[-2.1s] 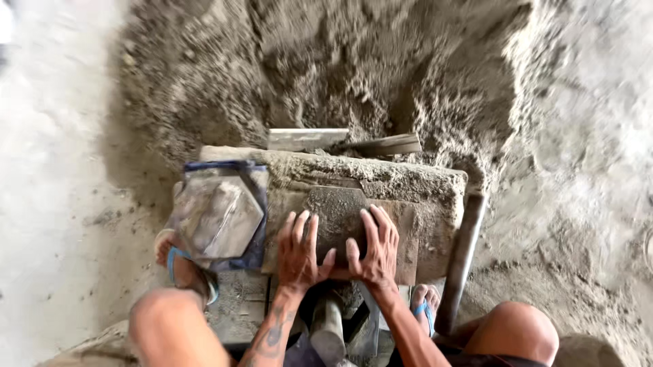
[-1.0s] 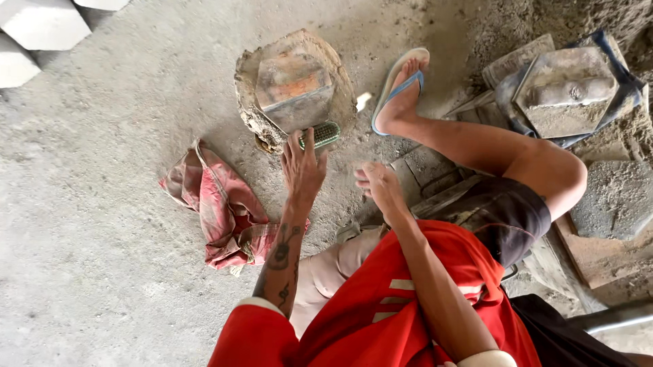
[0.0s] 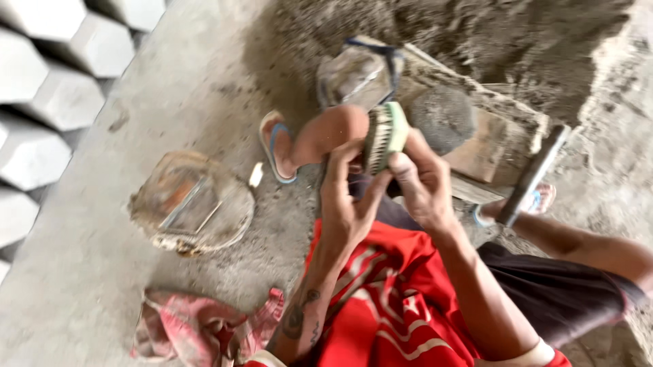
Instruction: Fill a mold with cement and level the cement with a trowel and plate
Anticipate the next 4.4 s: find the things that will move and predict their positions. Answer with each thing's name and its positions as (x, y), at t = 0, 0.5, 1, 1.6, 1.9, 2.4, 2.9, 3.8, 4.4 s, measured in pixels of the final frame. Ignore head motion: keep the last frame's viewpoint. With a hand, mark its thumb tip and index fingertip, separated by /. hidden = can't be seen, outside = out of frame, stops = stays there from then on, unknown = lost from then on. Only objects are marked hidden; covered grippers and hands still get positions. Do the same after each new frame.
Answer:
pale green scrub brush: (386, 138) (486, 140) (479, 94) (486, 134) (480, 113) (495, 129) (482, 106) (475, 151) (482, 124)
dark gray hexagonal base plate: (442, 119) (442, 119) (442, 119) (442, 119) (436, 141) (440, 141) (440, 134) (440, 133) (436, 146)
left hand: (390, 173)/(364, 143) (442, 147)/(424, 86) (435, 146)/(411, 96) (439, 155)/(431, 99) (432, 167)/(421, 129) (440, 154)/(421, 126) (437, 156)/(427, 122) (443, 134)/(430, 109) (429, 142)/(415, 116)
right hand: (387, 152)/(379, 125) (477, 146)/(492, 130) (471, 101)/(478, 94) (482, 132)/(488, 134) (470, 125)/(488, 113) (483, 125)/(484, 131) (464, 116)/(481, 109) (463, 146)/(467, 153) (464, 132)/(476, 130)

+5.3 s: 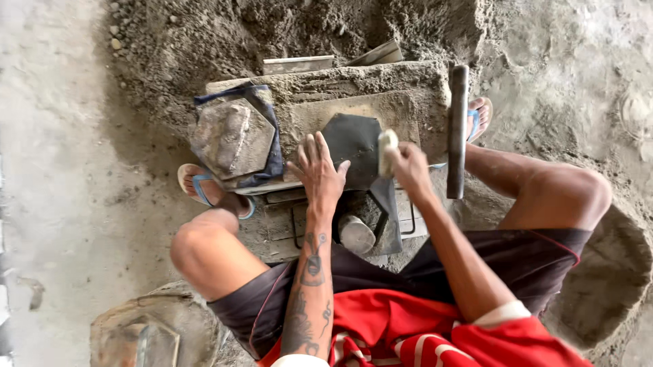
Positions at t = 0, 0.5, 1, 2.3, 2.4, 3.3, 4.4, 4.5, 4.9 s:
pale green scrub brush: (387, 153) (347, 158) (378, 94) (377, 145) (377, 146) (348, 98) (362, 133) (382, 110) (385, 127)
left hand: (349, 163)/(316, 135) (353, 176)/(318, 146) (352, 179)/(318, 149) (334, 159)/(321, 151) (338, 161)/(325, 150) (364, 191)/(342, 157) (359, 152)/(362, 131) (359, 157)/(369, 128) (394, 169)/(383, 128)
right hand: (382, 148)/(384, 158) (340, 163)/(348, 139) (367, 113)/(382, 97) (377, 141)/(376, 140) (375, 142)/(374, 142) (344, 111)/(352, 88) (364, 139)/(358, 113) (375, 127)/(373, 104) (371, 136)/(368, 114)

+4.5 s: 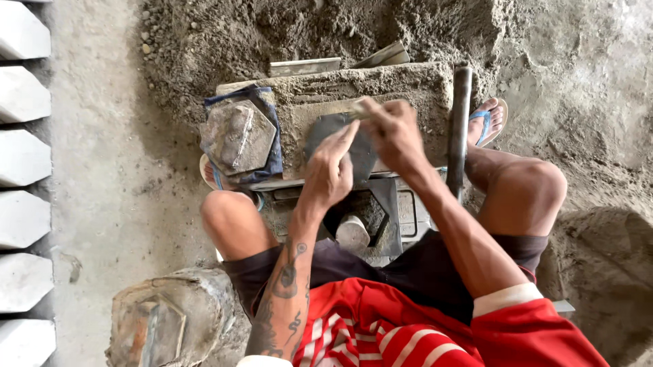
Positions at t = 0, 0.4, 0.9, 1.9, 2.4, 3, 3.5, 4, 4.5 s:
pale green scrub brush: (366, 110) (368, 123) (361, 131) (220, 310) (203, 325) stops
square metal mold with hexagonal cavity and handles: (355, 218) (355, 218) (355, 218) (355, 218) (355, 218) (355, 218) (355, 218) (360, 219) (363, 231)
left hand: (345, 155)/(356, 128) (371, 167)/(367, 127) (366, 158)/(340, 120) (201, 331)/(185, 328) (188, 337)/(173, 337) (322, 206)/(280, 174) (299, 211)/(290, 221) (304, 199)/(298, 214) (295, 207)/(284, 222)
right hand: (366, 126)/(363, 104) (358, 135)/(358, 114) (357, 137)/(364, 100) (185, 346)/(189, 315) (173, 337)/(188, 307) (312, 177)/(266, 180) (423, 200)/(425, 207) (405, 196)/(418, 202) (439, 200)/(434, 211)

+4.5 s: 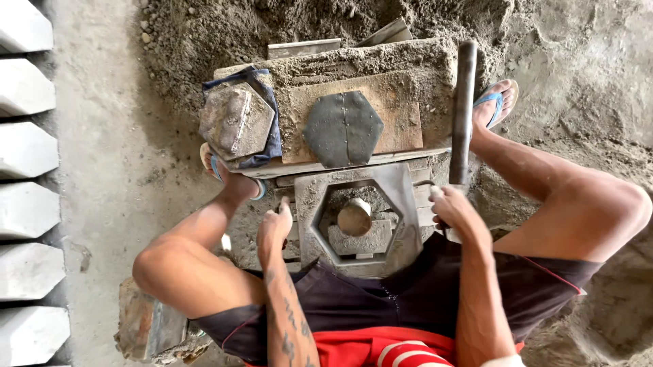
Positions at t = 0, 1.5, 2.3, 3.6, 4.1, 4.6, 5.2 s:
pale green scrub brush: (200, 319) (200, 319) (200, 319) (200, 319) (200, 319) (204, 315) (158, 319)
square metal mold with hexagonal cavity and handles: (357, 221) (348, 127) (349, 124) (347, 116) stops
left hand: (287, 197)/(278, 213) (272, 93)/(257, 124) (274, 94)/(262, 122) (244, 348)/(208, 274) (237, 339)/(201, 332) (222, 319)/(196, 324) (212, 310)/(184, 323)
right hand: (436, 187)/(432, 199) (410, 99)/(424, 105) (416, 87)/(429, 95) (205, 235)/(185, 257) (206, 323)/(219, 335) (220, 321)/(229, 319) (165, 324)/(152, 297)

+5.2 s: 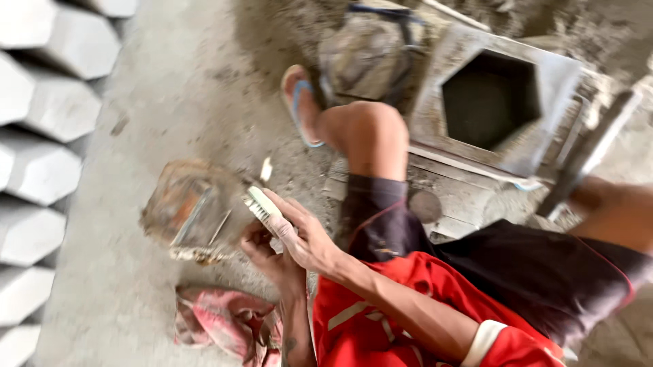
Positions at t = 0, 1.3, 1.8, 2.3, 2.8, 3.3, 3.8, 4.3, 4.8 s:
pale green scrub brush: (265, 208) (549, 134) (568, 118) (510, 125) (459, 125) (452, 121) (474, 100) (470, 115) (444, 109)
left hand: (289, 224)/(260, 224) (456, 70)/(456, 77) (457, 81)/(457, 87) (461, 79)/(461, 86) stops
right hand: (274, 215)/(264, 184) (533, 139)/(541, 125) (543, 122)/(563, 105) (490, 133)/(494, 123) (450, 138)/(455, 127) (443, 139)/(444, 127) (462, 120)/(471, 102) (460, 128)/(480, 104) (432, 121)/(458, 93)

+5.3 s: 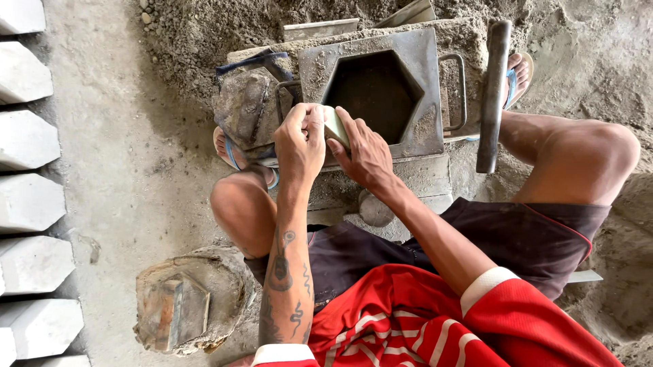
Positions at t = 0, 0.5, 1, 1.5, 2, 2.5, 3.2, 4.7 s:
pale green scrub brush: (336, 127) (338, 126) (338, 126) (337, 124) (340, 126) (331, 116) (352, 123) (408, 112)
left hand: (317, 107)/(323, 116) (322, 107)/(327, 116) (324, 106)/(328, 114) (323, 107)/(327, 111) (329, 110)/(330, 117) (301, 105)/(311, 109) (297, 99)/(306, 101) (346, 84)/(355, 86)
right hand: (330, 141)/(339, 107) (331, 139)/(341, 106) (333, 145)/(341, 107) (334, 143)/(341, 106) (338, 145)/(341, 106) (330, 134)/(341, 101) (351, 137)/(362, 111) (413, 126)/(419, 104)

